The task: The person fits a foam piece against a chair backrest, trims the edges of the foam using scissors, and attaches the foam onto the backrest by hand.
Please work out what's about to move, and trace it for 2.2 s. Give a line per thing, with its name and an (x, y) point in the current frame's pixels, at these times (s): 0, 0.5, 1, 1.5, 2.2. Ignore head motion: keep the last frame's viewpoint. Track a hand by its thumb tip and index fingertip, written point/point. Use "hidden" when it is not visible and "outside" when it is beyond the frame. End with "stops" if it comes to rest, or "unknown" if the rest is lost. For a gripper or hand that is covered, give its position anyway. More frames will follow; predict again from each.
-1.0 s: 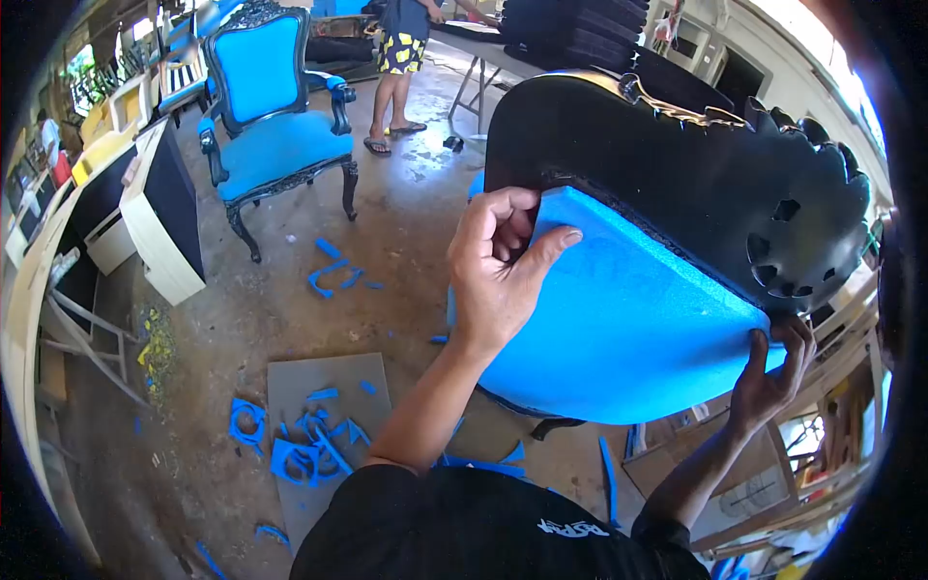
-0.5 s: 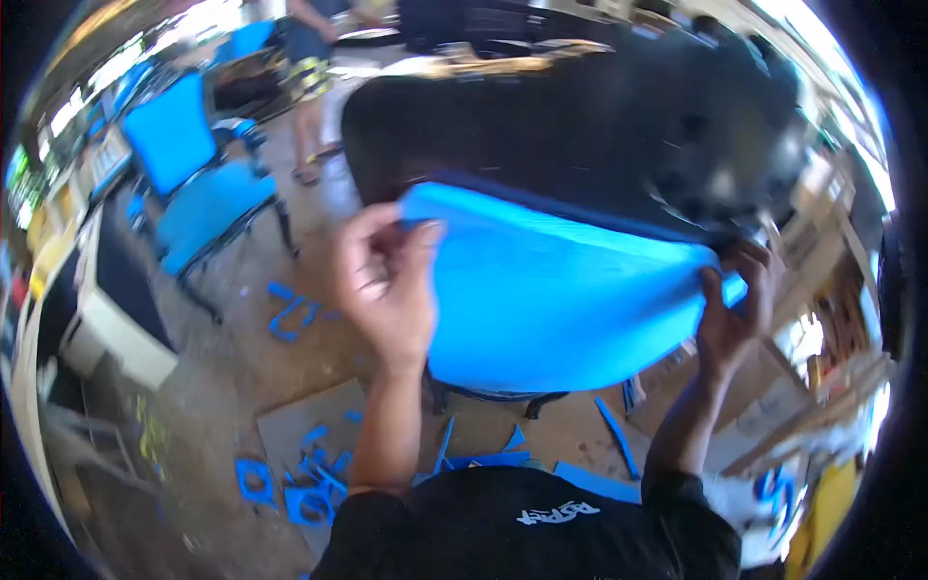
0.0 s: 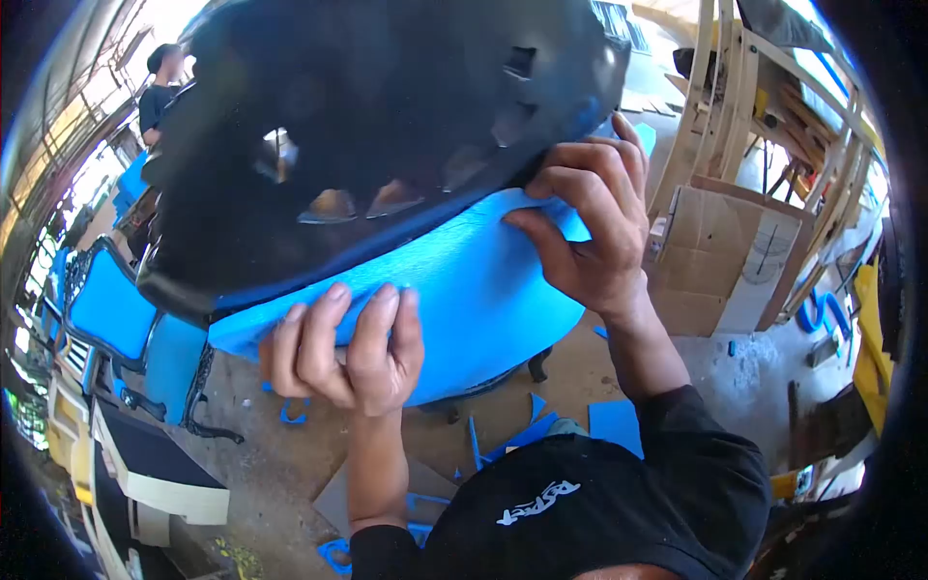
large blue foam sheet: (457, 304) (569, 236) (554, 230) (499, 292) (493, 295)
left hand: (405, 295)/(384, 292) (448, 258)/(404, 247) (449, 255)/(401, 246) (462, 247)/(433, 232) (468, 239)/(432, 240)
right hand: (517, 209)/(540, 184) (603, 183)/(657, 142) (608, 184)/(643, 149) (511, 236)/(520, 191) (497, 234)/(512, 199)

